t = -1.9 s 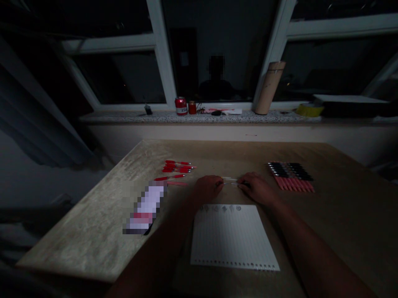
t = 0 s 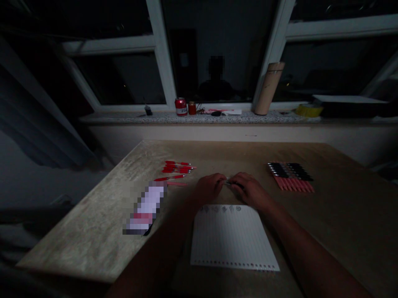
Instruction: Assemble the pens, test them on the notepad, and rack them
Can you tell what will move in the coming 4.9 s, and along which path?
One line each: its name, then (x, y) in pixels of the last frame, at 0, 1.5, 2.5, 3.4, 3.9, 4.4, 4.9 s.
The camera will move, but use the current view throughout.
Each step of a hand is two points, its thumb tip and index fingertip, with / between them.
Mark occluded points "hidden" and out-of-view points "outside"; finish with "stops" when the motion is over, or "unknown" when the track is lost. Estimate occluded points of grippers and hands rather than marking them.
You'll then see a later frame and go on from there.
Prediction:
clear pen barrel: (228, 178) (228, 178) (232, 178) (240, 170) (232, 163) (227, 165) (225, 172)
black pen clicker top: (227, 182) (220, 178) (221, 180) stops
right hand: (233, 186)/(228, 184) (240, 177)/(237, 175) (236, 182)/(232, 180) (240, 173)/(238, 171) (233, 167)/(233, 165) (227, 170)/(226, 167) (227, 173)/(226, 169)

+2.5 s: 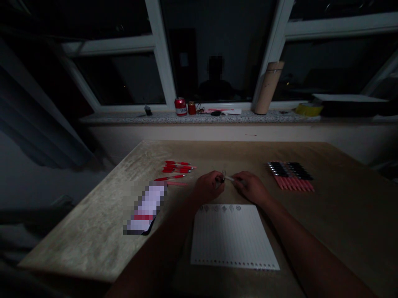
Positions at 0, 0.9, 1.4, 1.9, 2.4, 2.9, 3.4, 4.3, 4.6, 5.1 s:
clear pen barrel: (231, 178) (239, 170) (232, 163) (227, 165) (225, 172) stops
right hand: (236, 182)/(232, 180) (239, 173)/(238, 171) (232, 167)/(233, 164) (227, 170)/(226, 167) (227, 173)/(226, 169) (228, 174)/(227, 170) (230, 174)/(227, 170) (227, 176)/(228, 170) stops

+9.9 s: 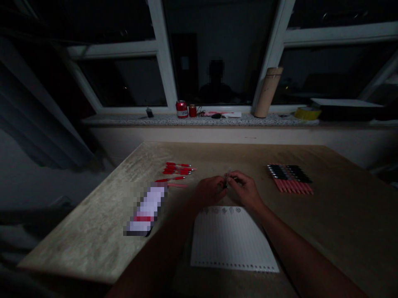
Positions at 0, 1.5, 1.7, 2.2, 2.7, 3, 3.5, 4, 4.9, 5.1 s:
clear pen barrel: (226, 179) (225, 179) (225, 178) (223, 173) (219, 172) (221, 172) (221, 171) (221, 173) stops
black ink refill: hidden hidden hidden (226, 180) (226, 180) (226, 180) (227, 181) (231, 165) (231, 148) (228, 150)
left hand: (226, 191)/(225, 185) (226, 187)/(225, 188) (226, 186)/(224, 188) (223, 183)/(222, 184) (219, 181)/(219, 182) (220, 181)/(219, 183) (220, 181)/(219, 183) (221, 183)/(220, 184) stops
right hand: (229, 179)/(226, 179) (227, 180)/(224, 180) (227, 180)/(224, 179) (236, 173)/(231, 172) (230, 179)/(228, 179) (230, 181)/(228, 181) (232, 182)/(231, 182) (235, 172)/(232, 170) (227, 160)/(227, 157) (226, 161)/(226, 158)

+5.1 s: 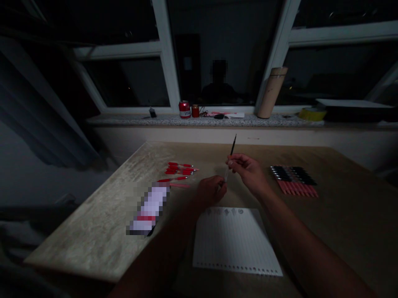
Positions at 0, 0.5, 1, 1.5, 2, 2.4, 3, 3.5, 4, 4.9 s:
black ink refill: (232, 151) (233, 152) (233, 172) (230, 176) (231, 176) (231, 177) (232, 178) (232, 178) (232, 178) hidden
black pen grip sleeve: (224, 183) (224, 183) (224, 183) (224, 183) (225, 179) (226, 176) (229, 159) (230, 159) (226, 164) (224, 171)
right hand: (229, 162)/(229, 159) (230, 163)/(230, 159) (238, 179)/(236, 182) (234, 179)/(232, 180) (224, 183)/(221, 185) (226, 180)/(222, 179) (230, 164)/(228, 160) (230, 163)/(229, 159) (228, 166)/(227, 164) (225, 175)/(224, 171)

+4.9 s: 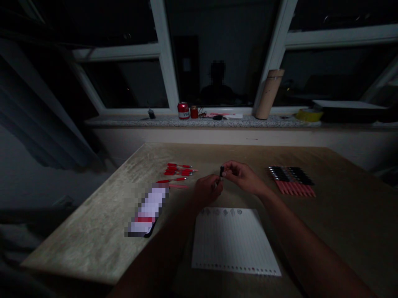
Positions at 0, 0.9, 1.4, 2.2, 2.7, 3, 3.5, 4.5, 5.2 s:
black ink refill: hidden hidden hidden (231, 177) (233, 167) (236, 154) (239, 150) (230, 160) (229, 165)
right hand: (223, 175)/(222, 172) (223, 174)/(224, 171) (224, 175)/(224, 174) (235, 180)/(237, 183) (238, 169)/(234, 165) (236, 159)/(235, 158) (235, 158)/(238, 157) (227, 167)/(230, 167) (230, 163)/(228, 163)

